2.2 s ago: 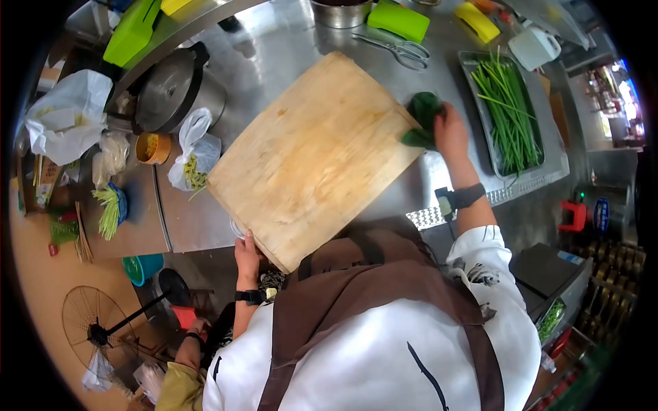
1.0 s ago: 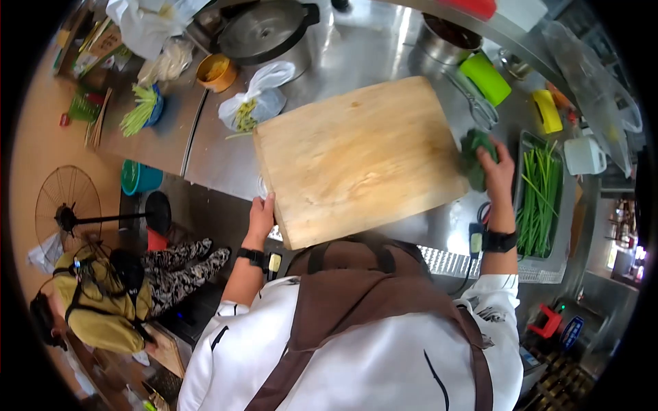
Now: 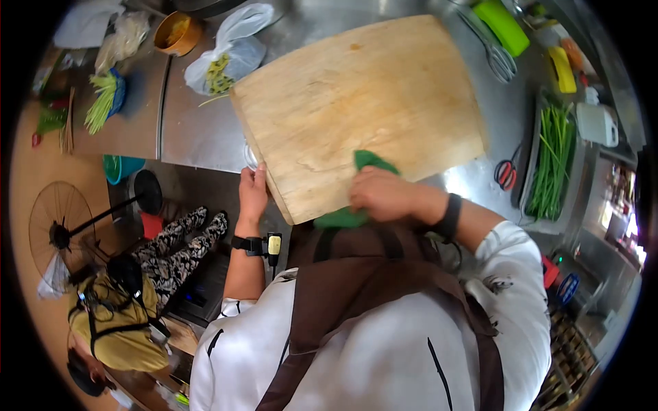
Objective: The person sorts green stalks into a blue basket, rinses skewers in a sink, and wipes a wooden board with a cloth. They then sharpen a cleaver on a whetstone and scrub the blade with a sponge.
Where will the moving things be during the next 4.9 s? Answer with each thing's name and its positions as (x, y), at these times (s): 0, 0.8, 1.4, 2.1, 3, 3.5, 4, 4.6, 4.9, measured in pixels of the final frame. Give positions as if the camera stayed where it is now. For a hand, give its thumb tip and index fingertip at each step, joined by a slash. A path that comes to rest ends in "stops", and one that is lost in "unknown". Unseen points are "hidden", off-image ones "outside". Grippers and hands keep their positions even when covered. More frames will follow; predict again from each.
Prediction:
wooden cutting board: (360, 115) (351, 112) (359, 109) (326, 88) (337, 9) stops
green cloth: (362, 188) (464, 99) (403, 10) stops
left hand: (262, 163)/(260, 174) (259, 162)/(260, 164) (263, 163)/(258, 174) (222, 118)/(217, 134) (266, 150)/(278, 142) (329, 192)/(341, 181) (366, 262)/(382, 254) (317, 317)/(331, 308) (328, 342)/(340, 335)
right hand: (372, 204)/(361, 207) (457, 99)/(459, 81) (459, 92)/(469, 98) (421, 84)/(430, 93) (341, 181)/(363, 176) (304, 283)/(306, 268) (278, 360)/(279, 367) (282, 376)/(283, 376) (253, 365)/(252, 368)

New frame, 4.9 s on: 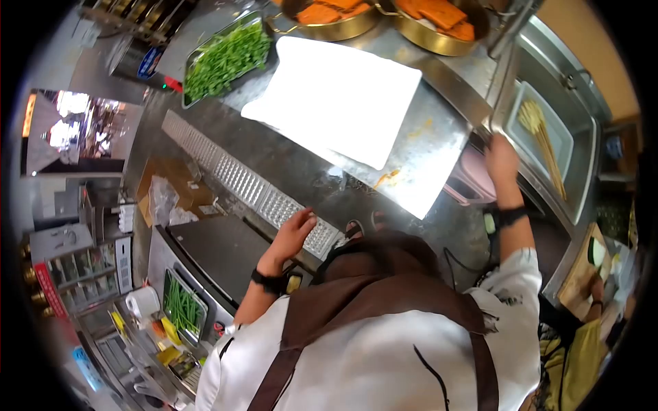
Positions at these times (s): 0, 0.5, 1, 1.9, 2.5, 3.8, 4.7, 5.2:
cleaver with wooden handle: (458, 95) (457, 116) (446, 104) stops
large white plastic tub: (335, 101) (335, 101) (335, 101) (321, 108) (200, 107) (179, 42) stops
left hand: (313, 217)/(312, 208) (339, 179)/(343, 179) (291, 249)/(294, 245) (259, 241)/(261, 238) (206, 243)/(209, 241) (172, 203)/(176, 206) (183, 164)/(188, 161) (208, 160)/(214, 155)
right hand: (489, 145)/(493, 140) (473, 168)/(483, 158) (408, 131)/(416, 136) (376, 155)/(374, 159) (206, 135)/(219, 129) (159, 67)/(164, 74) (255, 148)/(257, 150) (305, 180)/(294, 189)

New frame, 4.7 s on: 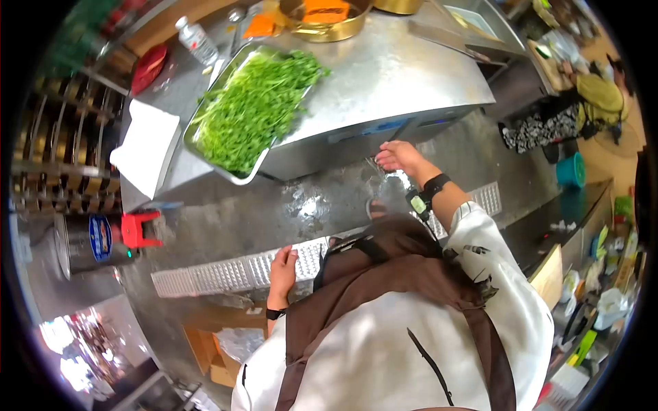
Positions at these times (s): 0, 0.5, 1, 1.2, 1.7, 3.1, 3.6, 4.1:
left hand: (293, 251)/(290, 247) (344, 198)/(335, 195) (376, 176)/(366, 171) (392, 150)/(389, 144) (439, 120)/(431, 96) (424, 104)/(445, 83) (496, 160)/(481, 156) (527, 155)/(518, 160)
right hand: (384, 142)/(379, 148) (427, 141)/(427, 155) (447, 159)/(445, 164) (457, 177)/(455, 185) (493, 193)/(487, 195) (520, 118)/(518, 121) (512, 108)/(511, 111) (504, 109)/(505, 114)

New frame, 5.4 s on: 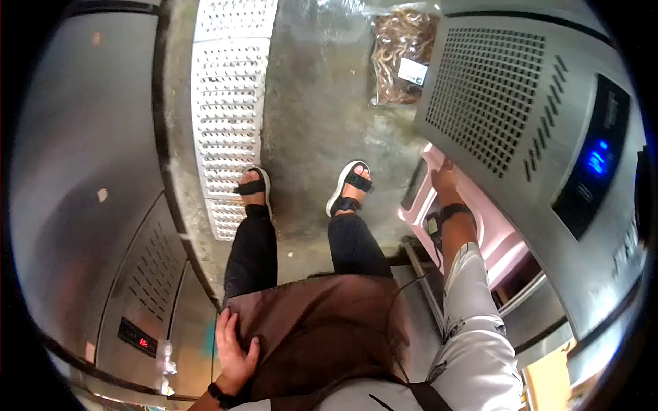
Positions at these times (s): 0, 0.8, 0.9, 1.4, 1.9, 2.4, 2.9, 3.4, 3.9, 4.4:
gray whetstone: hidden hidden hidden hidden (375, 153) (323, 336) hidden hidden (566, 396) (574, 362)
left hand: (252, 337)/(235, 313) (245, 308)/(223, 289) (246, 304)/(221, 285) (244, 302)/(223, 280) (246, 312)/(235, 290) (247, 356)/(233, 332) unknown
right hand: (436, 168)/(445, 155) (431, 131)/(441, 128) (433, 129)/(444, 126) (433, 125)/(443, 124) (375, 154)/(370, 156) (350, 367)/(306, 345) unknown

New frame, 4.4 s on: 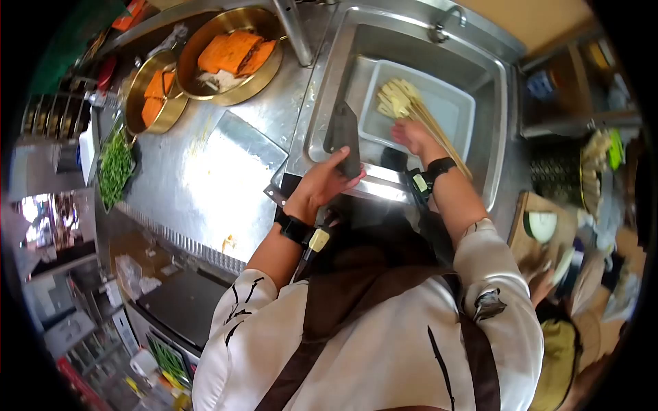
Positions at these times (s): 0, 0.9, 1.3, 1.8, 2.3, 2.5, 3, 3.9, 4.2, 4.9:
cleaver with wooden handle: (249, 150) (249, 150) (249, 150) (249, 150) (249, 150) (249, 150) (249, 150) (249, 150) (249, 150) (233, 162)
gray whetstone: (344, 139) (348, 145) (349, 131) (343, 130) (347, 127) (347, 123) (339, 120) (240, 195) stops
left hand: (347, 148)/(353, 152) (347, 124)/(361, 130) (364, 135)/(352, 141) (362, 135)/(339, 141) (355, 120)/(340, 129) (355, 120)/(343, 127) (326, 146)/(325, 144) (235, 232)/(247, 220) (241, 237)/(246, 231) (250, 236)/(248, 233)
right hand: (395, 117)/(392, 122) (379, 119)/(373, 124) (401, 120)/(396, 127) (394, 125)/(390, 130) (373, 112)/(370, 112) (379, 116)/(381, 111) (341, 127)/(338, 135) (231, 204)/(237, 201) (242, 213)/(245, 201) (272, 228)/(258, 194)

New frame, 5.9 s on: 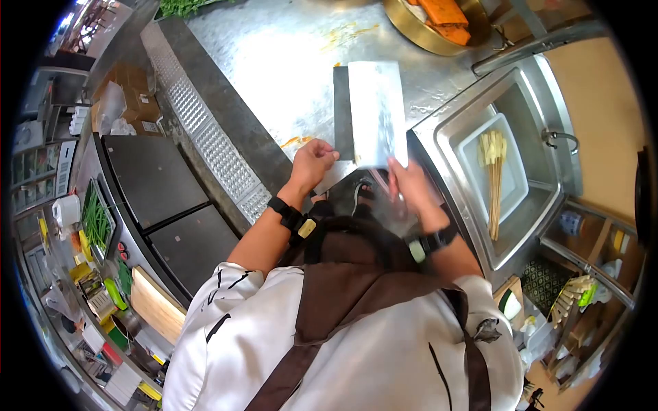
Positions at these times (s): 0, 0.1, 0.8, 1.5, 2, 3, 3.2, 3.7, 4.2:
cleaver with wooden handle: (377, 113) (381, 133) (374, 97) (374, 106) (367, 93) (370, 109) (386, 164) (355, 121) (332, 111)
left hand: (337, 152)/(331, 149) (337, 152)/(332, 150) (337, 150)/(334, 144) (337, 151)/(334, 143) (336, 151)/(333, 143) (337, 151)/(333, 143) (336, 150)/(333, 143) (314, 133)/(325, 132) (306, 89)/(304, 103)
right hand: (390, 155)/(391, 166) (393, 174)/(393, 185) (388, 135)/(389, 153) (387, 145)/(391, 163) (382, 126)/(385, 146) (382, 148)/(389, 165) (404, 207)/(402, 215) (370, 199)/(371, 169) (339, 170)/(346, 140)

